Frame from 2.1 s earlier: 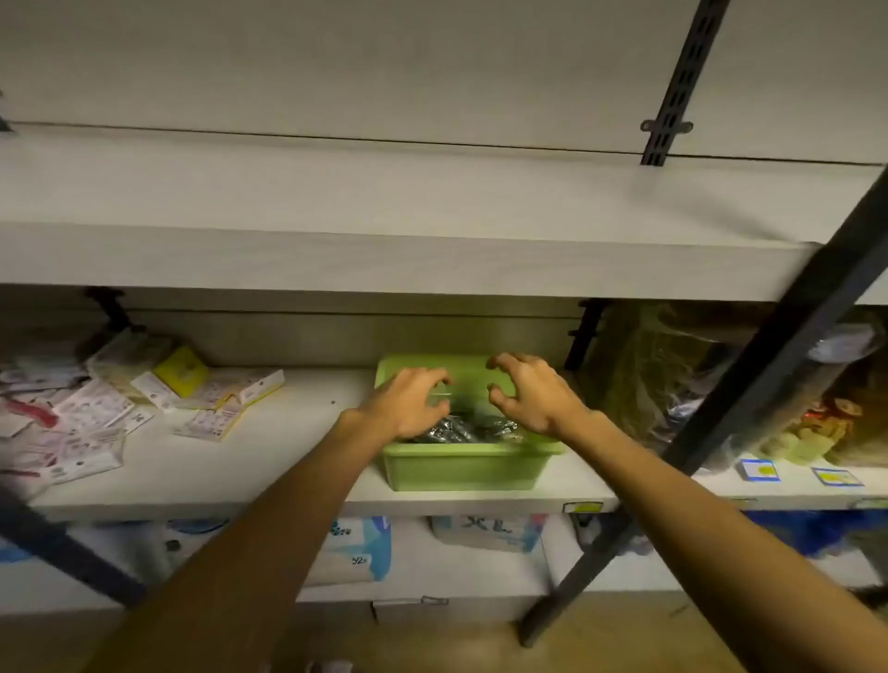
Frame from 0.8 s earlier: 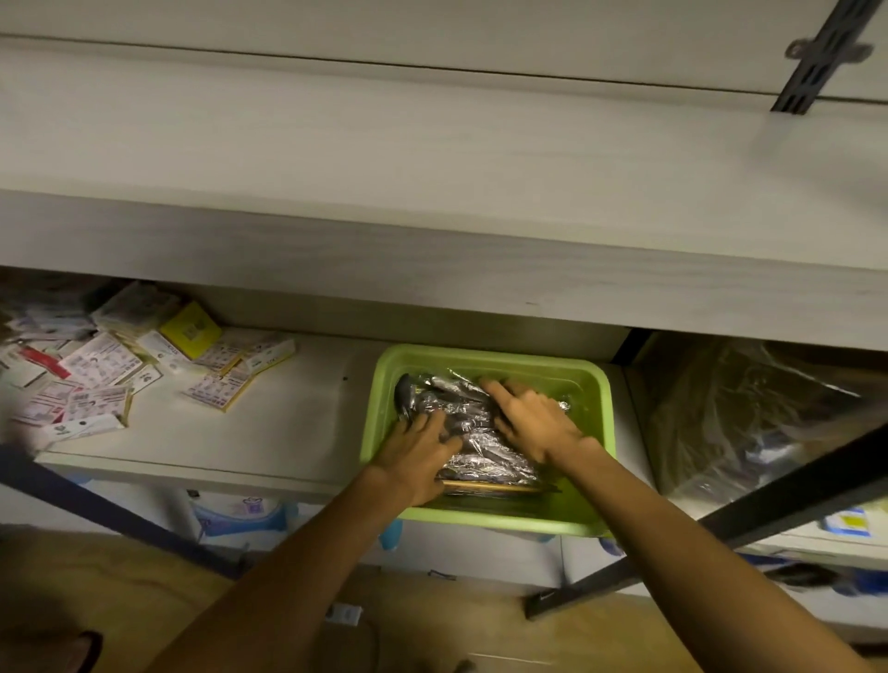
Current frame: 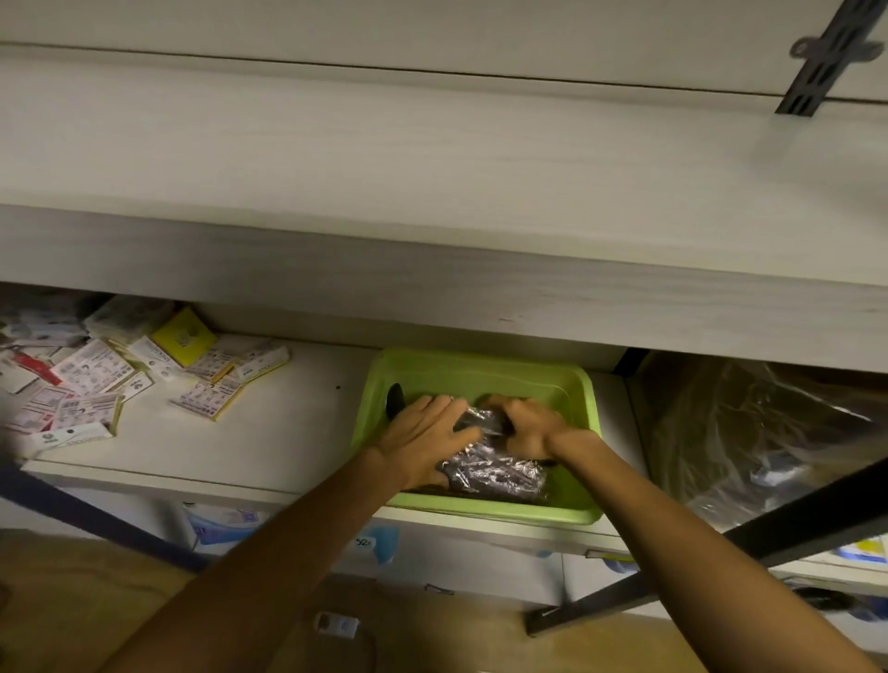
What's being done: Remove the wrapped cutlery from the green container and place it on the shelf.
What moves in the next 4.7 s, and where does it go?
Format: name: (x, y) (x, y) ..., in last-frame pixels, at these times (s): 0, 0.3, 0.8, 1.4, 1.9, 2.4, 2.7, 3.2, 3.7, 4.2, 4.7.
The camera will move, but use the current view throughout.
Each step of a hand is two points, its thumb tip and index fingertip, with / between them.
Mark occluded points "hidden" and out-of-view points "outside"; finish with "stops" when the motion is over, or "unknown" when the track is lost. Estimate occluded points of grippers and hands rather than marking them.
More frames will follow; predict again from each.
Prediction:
bunch of plastic-wrapped metal cutlery: (486, 472) (487, 474) (498, 480) (487, 475) (484, 455) (437, 442) (390, 436) (660, 579) hidden hidden outside
bunch of plastic-wrapped metal cutlery: (486, 420) (477, 419) (472, 413) (477, 409) (518, 410) (551, 424) (559, 455) outside hidden hidden outside
single yellow chopstick: hidden hidden hidden hidden hidden hidden hidden (870, 617) hidden hidden outside
left hand: (444, 488)/(468, 433) (458, 475)/(485, 432) (471, 492)/(495, 445) (472, 488)/(470, 448) (463, 448)/(480, 420) (426, 432)/(447, 409) (404, 435)/(416, 407) (575, 548)/(575, 547) outside outside outside
right hand: (492, 443)/(475, 406) (490, 455)/(476, 413) (492, 433)/(480, 398) (505, 428)/(490, 398) (531, 434)/(518, 391) (537, 447)/(550, 400) (556, 483)/(567, 434) outside unknown

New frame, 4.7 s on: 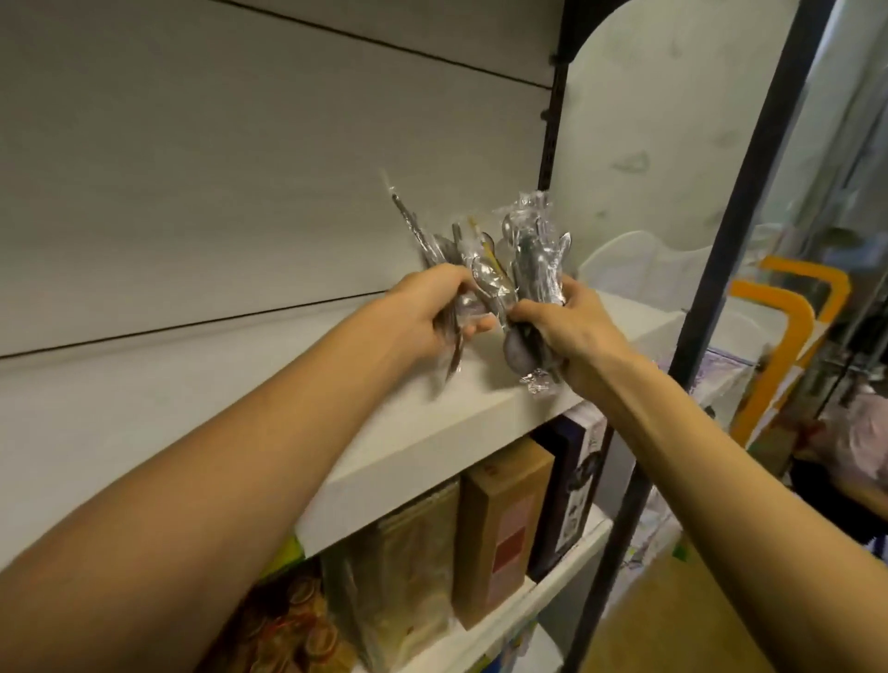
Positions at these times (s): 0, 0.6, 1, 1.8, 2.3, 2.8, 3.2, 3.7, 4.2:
bunch of plastic-wrapped metal cutlery: (444, 284) (477, 283) (508, 297) (480, 309) (475, 315) stops
bunch of plastic-wrapped metal cutlery: (530, 289) (525, 277) (535, 281) (528, 308) stops
single yellow chopstick: (491, 253) (499, 261) (512, 276) (504, 296) (503, 306) (515, 275) (530, 202) (467, 291) (141, 394)
left hand: (473, 295)/(478, 296) (478, 292)/(468, 299) (504, 296)/(483, 299) (473, 300)/(442, 294) (480, 289)/(445, 287) (472, 273)/(437, 267) (455, 269)/(424, 258) (366, 325)/(319, 287) outside
right hand: (509, 309)/(518, 286) (520, 292)/(514, 264) (528, 285)/(531, 259) (529, 291)/(522, 266) (477, 291)/(469, 284) (484, 226)/(476, 220) (534, 155)/(524, 146) (470, 194)/(473, 174) (38, 273)/(21, 243)

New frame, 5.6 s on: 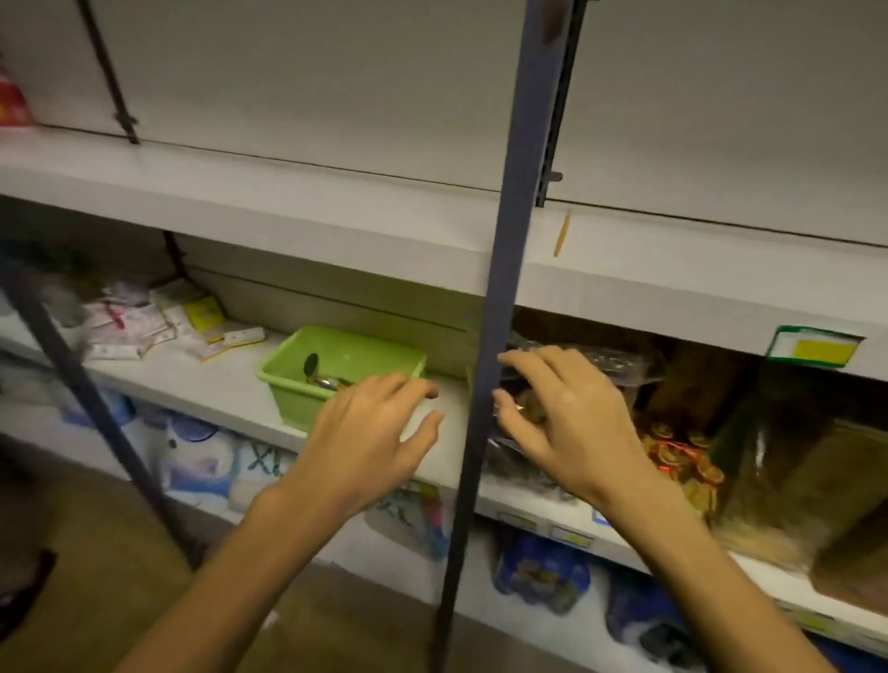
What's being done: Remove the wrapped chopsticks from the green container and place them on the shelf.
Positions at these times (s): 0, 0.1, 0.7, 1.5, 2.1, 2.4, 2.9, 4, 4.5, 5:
bunch of wrapped yellow chopsticks: hidden (353, 392) (353, 392) (353, 392) (353, 395) (356, 391) (356, 384) (361, 371) (363, 353) (353, 318)
bunch of wrapped yellow chopsticks: hidden hidden (357, 412) (357, 412) (333, 424) (336, 423) (336, 426) (346, 408) (340, 382) (354, 366)
left hand: (440, 415)/(433, 402) (367, 442)/(364, 428) (303, 358)/(303, 354) (346, 402)/(364, 382) (345, 401)/(355, 384) (344, 397)/(349, 384) (338, 397)/(348, 379) (348, 374)/(355, 364) (346, 358)/(361, 348) (337, 333)/(347, 323)
right hand: (503, 393)/(505, 358) (437, 423)/(442, 393) (375, 354)/(384, 342) (357, 415)/(360, 416) (337, 428)/(354, 401) (336, 430)/(351, 403) (340, 432)/(348, 409) (367, 401)/(359, 390) (354, 367)/(350, 355) (368, 369)/(369, 343)

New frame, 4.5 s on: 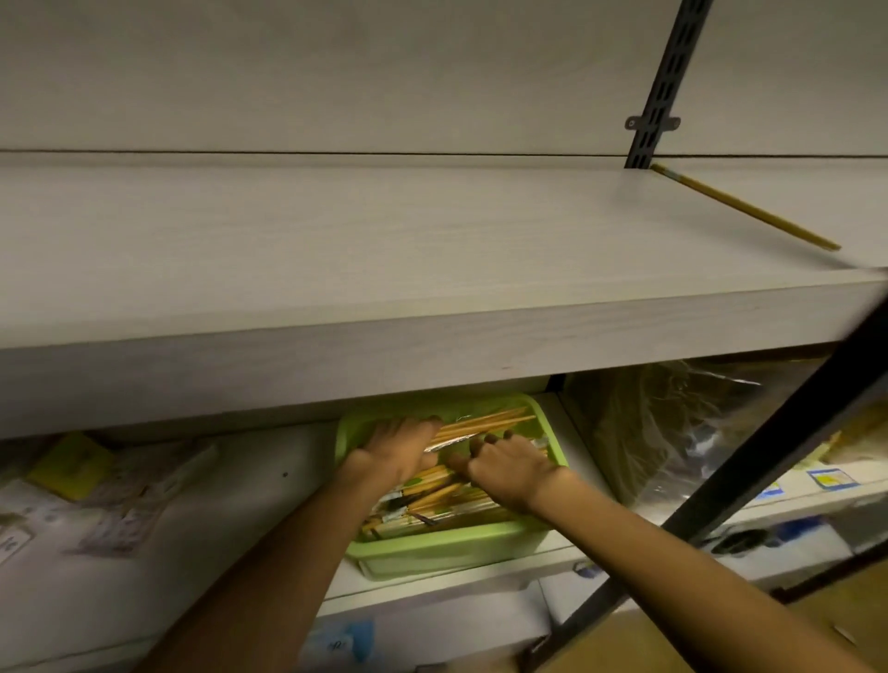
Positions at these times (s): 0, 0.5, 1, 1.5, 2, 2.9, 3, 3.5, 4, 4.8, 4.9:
bunch of wrapped yellow chopsticks: (458, 430) (450, 393) (550, 478) outside outside outside (884, 165) outside (883, 196) outside outside
bunch of wrapped yellow chopsticks: (444, 486) (507, 469) (725, 553) outside outside outside outside outside outside stops
metal spoon: hidden hidden hidden hidden outside outside outside outside (880, 172) (882, 173) (870, 191)
left hand: (437, 448)/(440, 421) (438, 426)/(431, 401) (547, 537)/(528, 521) outside outside (879, 187)/(873, 168) (882, 182)/(857, 160) outside outside/(863, 184) (880, 160)/(885, 179) (875, 158)/(877, 181)
right hand: (469, 460)/(441, 442) (558, 473)/(528, 430) (814, 632)/(785, 545) outside outside outside outside outside outside outside outside

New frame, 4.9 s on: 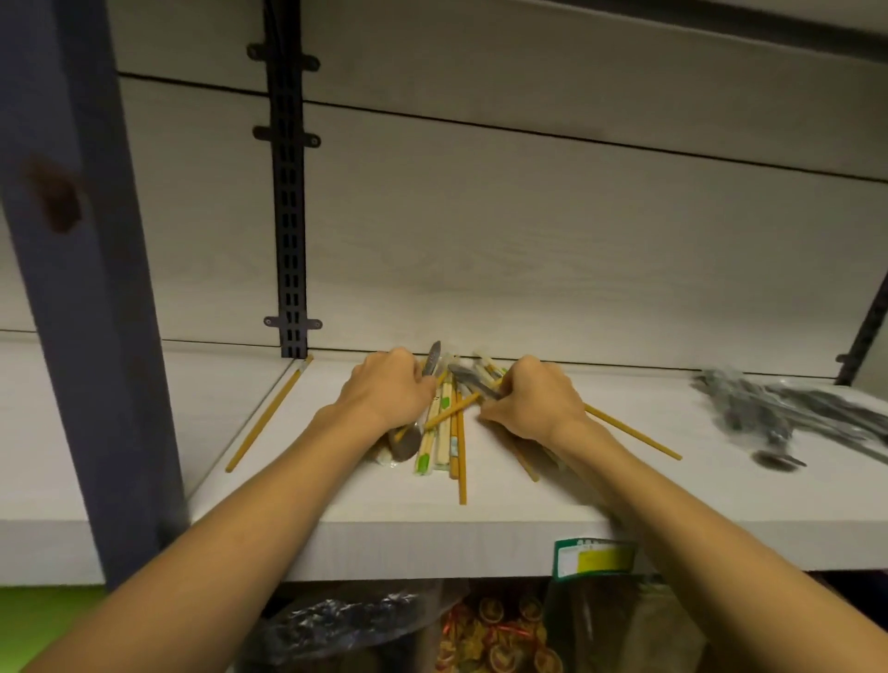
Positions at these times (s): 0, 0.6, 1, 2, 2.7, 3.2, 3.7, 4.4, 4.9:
bunch of wrapped yellow chopsticks: (434, 423) (434, 423) (434, 423) (434, 423) (434, 423) (434, 423) (434, 423) (420, 437) (433, 420)
metal spoon: (419, 402) (408, 378) (400, 346) (718, 360) (793, 372) hidden hidden hidden hidden
pair of wrapped metal spoons: (486, 389) (488, 368) (475, 353) outside outside hidden hidden hidden hidden
small wrapped metal spoon: hidden hidden hidden (442, 415) hidden hidden hidden (378, 412) (403, 380)
left hand: (432, 372)/(411, 395) (421, 347)/(407, 383) (402, 311)/(405, 344) (730, 364)/(743, 360) (803, 380)/(787, 360) (754, 385)/(724, 366) (434, 416)/(424, 385) (377, 412)/(371, 401) (378, 405)/(363, 401)
right hand: (477, 405)/(504, 400) (482, 377)/(504, 381) (470, 353)/(467, 368) (870, 376)/(861, 371) outside (822, 387)/(806, 358) (528, 412)/(525, 371) (409, 409)/(391, 408) (429, 408)/(410, 405)

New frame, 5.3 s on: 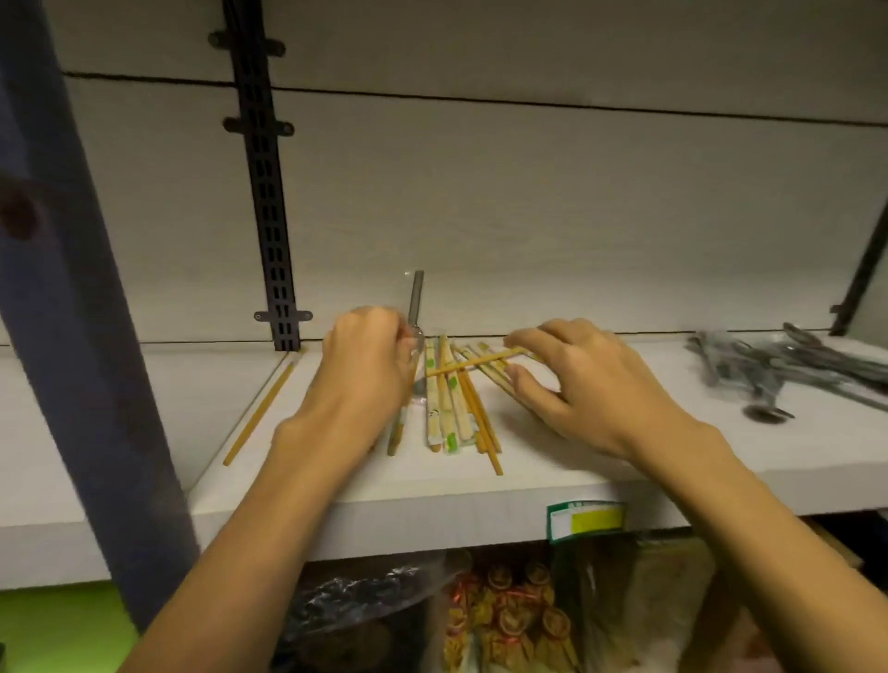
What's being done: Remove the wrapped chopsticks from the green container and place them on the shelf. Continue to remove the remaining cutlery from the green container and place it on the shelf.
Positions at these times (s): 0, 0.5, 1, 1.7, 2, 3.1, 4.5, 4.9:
small wrapped metal spoon: (415, 333) (824, 357) (886, 371) hidden hidden hidden hidden hidden
left hand: (404, 330)/(409, 338) (812, 361)/(804, 368) (873, 379)/(821, 368) outside outside outside (20, 672)/(50, 615) (22, 668)/(42, 617)
right hand: (510, 367)/(505, 341) outside outside outside outside outside outside outside

